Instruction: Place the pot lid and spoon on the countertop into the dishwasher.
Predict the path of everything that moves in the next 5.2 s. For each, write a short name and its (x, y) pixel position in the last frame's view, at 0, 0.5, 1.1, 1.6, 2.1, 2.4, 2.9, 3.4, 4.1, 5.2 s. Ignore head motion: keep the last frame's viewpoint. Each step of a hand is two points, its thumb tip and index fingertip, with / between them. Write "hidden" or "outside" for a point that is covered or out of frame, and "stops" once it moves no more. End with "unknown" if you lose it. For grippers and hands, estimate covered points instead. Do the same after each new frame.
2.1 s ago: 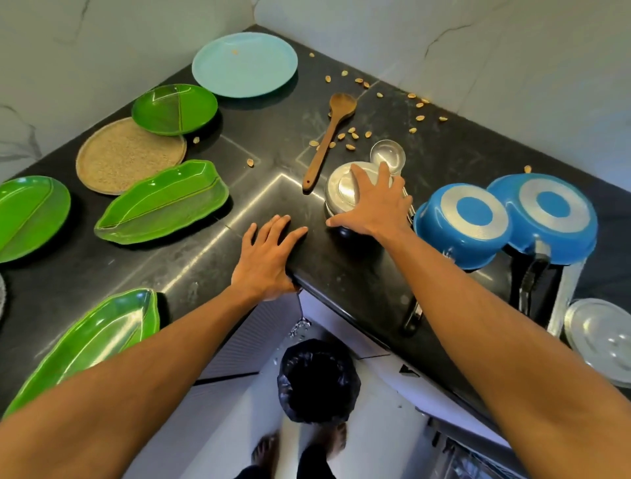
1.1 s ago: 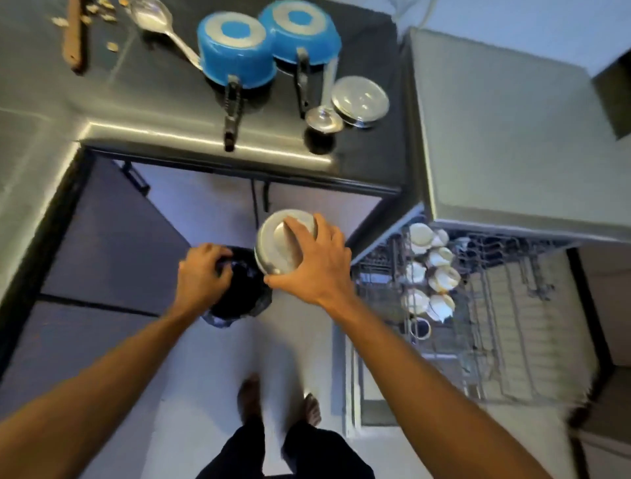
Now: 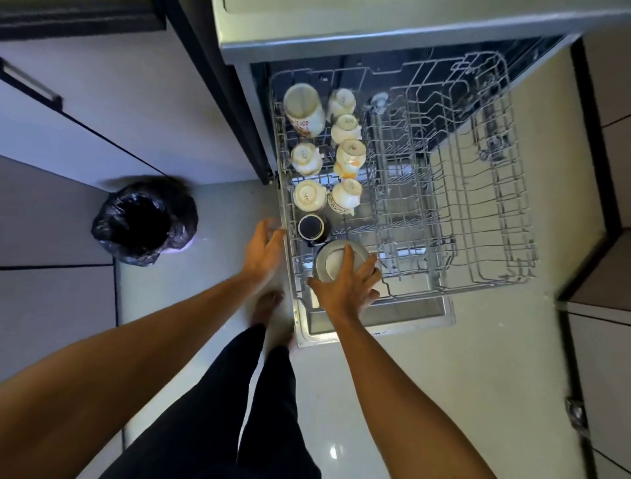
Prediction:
embossed steel pot lid: outside outside outside outside outside outside outside outside (370, 212) (397, 241)
left hand: (285, 228)/(280, 225) (292, 216)/(289, 220) (292, 216)/(291, 228) (290, 222)/(284, 224) (121, 121)/(132, 119) outside outside outside (245, 242)/(244, 226) (297, 190)/(284, 172)
right hand: (305, 279)/(348, 248) (305, 278)/(351, 242) (338, 254)/(369, 248) (376, 239)/(377, 242) (267, 98)/(272, 112) outside outside outside (331, 232)/(382, 189) (359, 244)/(408, 239)

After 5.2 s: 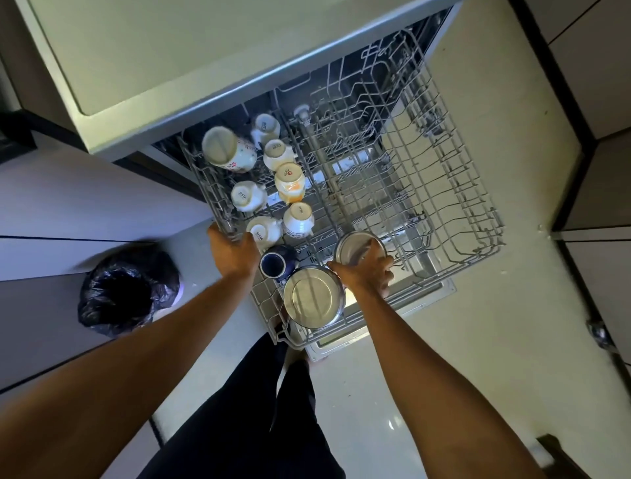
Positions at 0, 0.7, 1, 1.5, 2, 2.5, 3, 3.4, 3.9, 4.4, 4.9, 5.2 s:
flat-handled steel ladle: outside outside outside outside outside outside outside (26, 150) (422, 247) (411, 151) (400, 133) (400, 139)
left hand: (244, 238)/(226, 224) (241, 234)/(227, 229) (198, 242)/(203, 231) outside outside outside outside (18, 232)/(17, 217) (259, 227)/(266, 216) (392, 35)/outside (430, 17)/outside (431, 18)/outside
right hand: (325, 265)/(373, 243) (348, 253)/(357, 254) (310, 252)/(317, 254) outside outside outside outside (84, 197)/(74, 161) (402, 267)/(403, 258) (395, 145)/(397, 125) (388, 117)/(382, 114) (393, 113)/(387, 117)

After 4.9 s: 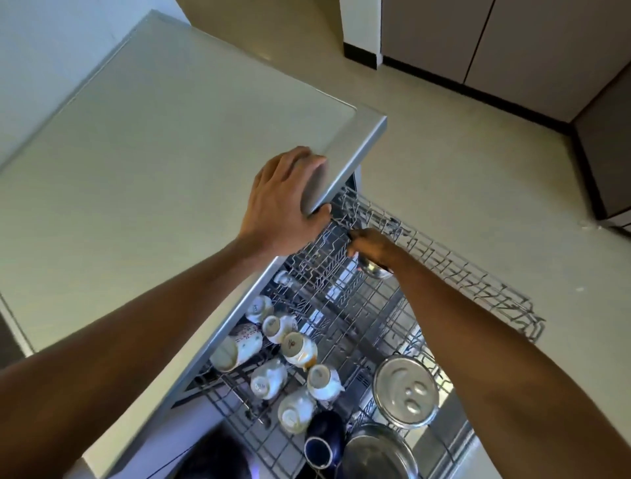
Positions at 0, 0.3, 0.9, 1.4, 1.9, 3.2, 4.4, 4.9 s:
flat-handled steel ladle: (370, 261) (373, 263) (369, 253) (374, 254) (377, 231) (339, 227) (347, 226) (347, 226)
left hand: (329, 208)/(321, 159) (329, 208)/(321, 159) (328, 207)/(319, 159) (329, 207)/(321, 159) (328, 207)/(321, 160) (328, 208)/(321, 161) outside outside
right hand: (351, 255)/(346, 252) (354, 248)/(353, 250) (355, 246)/(354, 246) (365, 233)/(353, 238) (361, 250)/(375, 217) (348, 240)/(335, 215) outside outside

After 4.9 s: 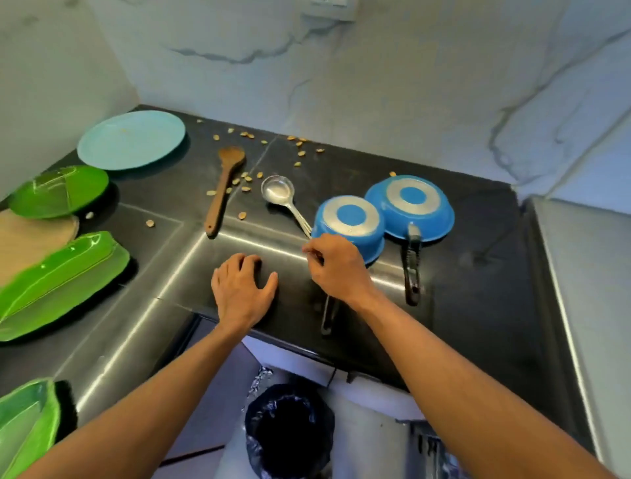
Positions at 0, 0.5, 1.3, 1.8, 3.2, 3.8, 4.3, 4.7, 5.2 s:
steel serving spoon: (289, 203) (282, 195) (326, 236) outside outside outside outside outside outside
left hand: (274, 273)/(259, 262) (268, 259)/(251, 243) (269, 280)/(259, 263) (505, 459)/(512, 443) outside outside outside outside outside
right hand: (313, 258)/(305, 253) (277, 208)/(285, 183) (308, 255)/(327, 206) outside outside outside outside outside outside

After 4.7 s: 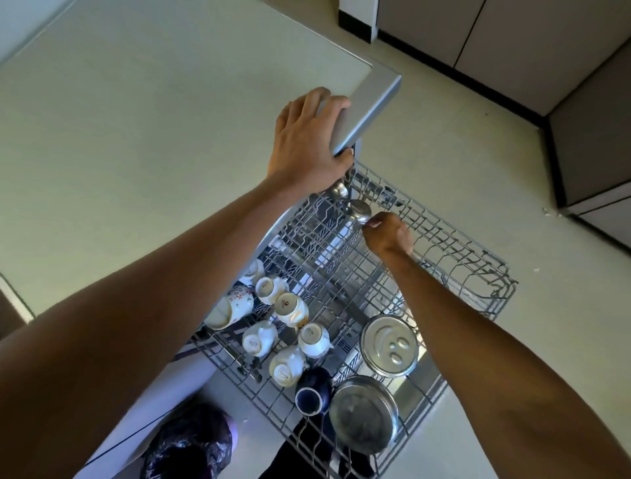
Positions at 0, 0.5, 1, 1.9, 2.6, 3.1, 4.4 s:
wooden spoon: outside outside outside outside outside outside (371, 299)
left hand: (350, 152)/(343, 104) (235, 274)/(228, 244) outside outside outside outside (273, 377)/(275, 353)
right hand: (370, 222)/(369, 222) (313, 250)/(314, 257) outside outside outside outside (366, 294)/(380, 264)

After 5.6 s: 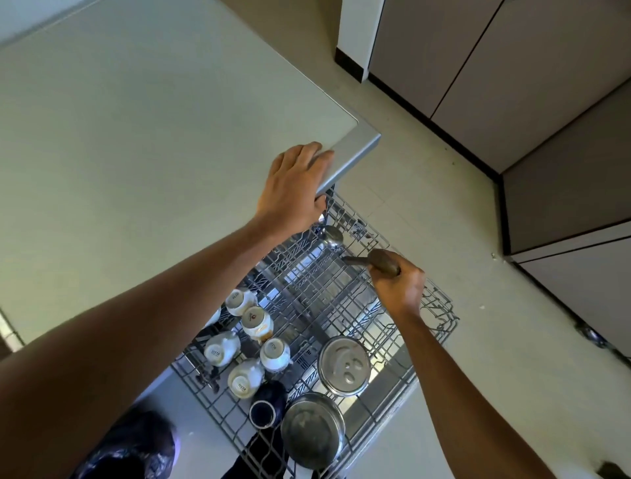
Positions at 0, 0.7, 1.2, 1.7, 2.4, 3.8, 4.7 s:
wooden spoon: (371, 261) (372, 256) (377, 255) (354, 249) (334, 230) (336, 225) (356, 259)
right hand: (373, 268)/(373, 250) (381, 260)/(373, 254) (382, 258)/(378, 249) (357, 253)/(363, 256) (330, 246)/(330, 232) (341, 242)/(338, 237) (350, 274)/(350, 273)

